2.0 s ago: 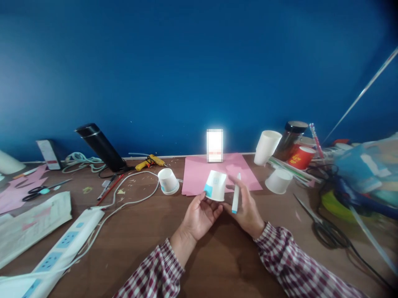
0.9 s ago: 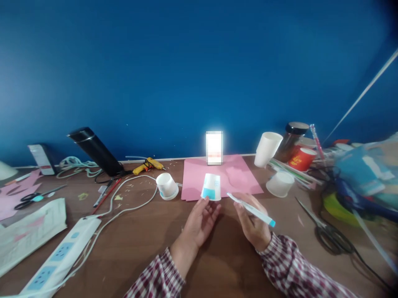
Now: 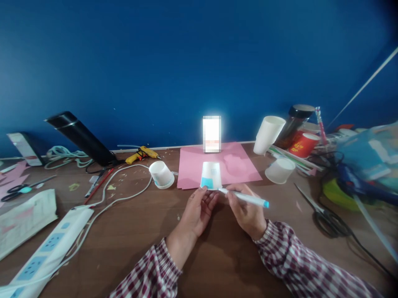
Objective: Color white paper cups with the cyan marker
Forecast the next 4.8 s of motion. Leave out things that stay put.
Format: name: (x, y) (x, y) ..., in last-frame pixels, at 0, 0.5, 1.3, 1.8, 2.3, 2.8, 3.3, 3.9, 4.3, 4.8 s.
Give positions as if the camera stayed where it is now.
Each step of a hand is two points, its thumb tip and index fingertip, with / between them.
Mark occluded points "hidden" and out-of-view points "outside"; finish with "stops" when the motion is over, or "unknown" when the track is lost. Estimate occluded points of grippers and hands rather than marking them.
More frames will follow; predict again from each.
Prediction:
cyan marker with white barrel: (245, 197) (243, 196) (242, 196) (243, 194) (244, 195) (246, 192) (246, 192) (248, 189) (251, 189) (246, 196)
right hand: (229, 194)/(227, 191) (228, 192)/(227, 190) (228, 192)/(226, 193) (230, 191)/(227, 193) (230, 191)/(229, 193) (232, 190)/(230, 191) (233, 188)/(231, 192) (234, 186)/(233, 191) (236, 185)/(235, 190) (233, 194)/(227, 189)

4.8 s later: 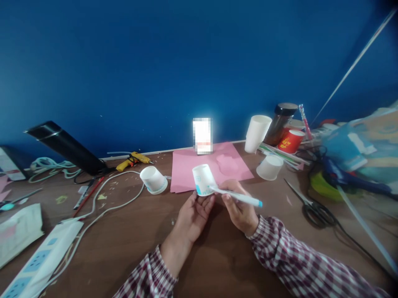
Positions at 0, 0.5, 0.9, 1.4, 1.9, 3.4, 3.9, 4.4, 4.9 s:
left hand: (200, 191)/(203, 186) (201, 191)/(206, 188) (211, 195)/(212, 190) (204, 191)/(204, 191) (206, 192)/(205, 194) stops
right hand: (224, 194)/(219, 190) (222, 185)/(223, 172) (219, 188)/(224, 173) (232, 189)/(227, 178) (222, 194)/(219, 193) (223, 190)/(222, 193) stops

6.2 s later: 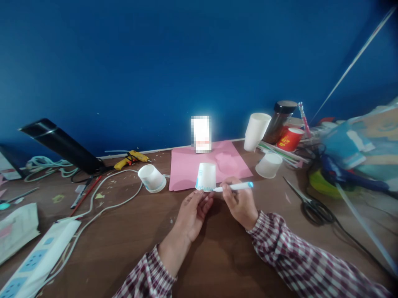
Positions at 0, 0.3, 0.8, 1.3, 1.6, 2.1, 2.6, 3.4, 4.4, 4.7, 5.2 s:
right hand: (223, 185)/(222, 190) (224, 185)/(222, 190) (223, 187)/(221, 192) (224, 186)/(223, 191) (223, 187)/(221, 192) (225, 184)/(224, 190) (225, 185)/(223, 190) (221, 184)/(222, 172) (224, 189)/(220, 188) stops

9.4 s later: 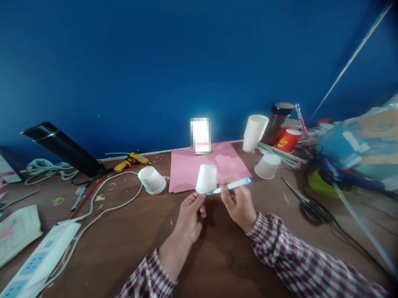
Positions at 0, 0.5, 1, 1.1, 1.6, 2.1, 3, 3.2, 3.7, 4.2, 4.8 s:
cyan marker with white barrel: (232, 185) (243, 183) (227, 188) (228, 187) (242, 185) (232, 191) (230, 190) (230, 190) (233, 189) (232, 188) (235, 186)
left hand: (209, 193)/(204, 197) (203, 192)/(200, 195) (200, 192)/(200, 193) (203, 192)/(203, 194) (203, 190)/(201, 193) (206, 191)/(205, 194) stops
right hand: (223, 186)/(221, 188) (232, 180)/(228, 181) (216, 189)/(222, 173) (216, 189)/(222, 173) (233, 179)/(231, 169) (223, 189)/(219, 190) (222, 188)/(218, 191) (221, 188)/(218, 193) (224, 186)/(220, 190) (223, 186)/(220, 190) (227, 184)/(224, 189)

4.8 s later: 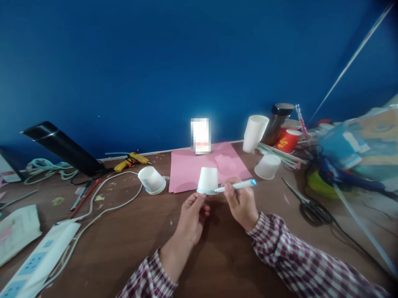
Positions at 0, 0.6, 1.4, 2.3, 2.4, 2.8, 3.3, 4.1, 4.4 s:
white paper cup with cyan markings: (208, 180) (207, 181) (208, 180) (216, 183) (216, 183) (211, 180) stops
cyan marker with white barrel: (235, 186) (234, 186) (237, 184) (238, 183) (239, 184) (244, 179) (231, 193) (228, 191) (231, 190)
right hand: (227, 184)/(224, 189) (226, 184)/(222, 189) (228, 182)/(224, 188) (223, 180)/(230, 171) (223, 180)/(231, 170) (228, 179)/(236, 168) (221, 192)/(217, 191) (219, 192)/(216, 192) (221, 189)/(218, 190)

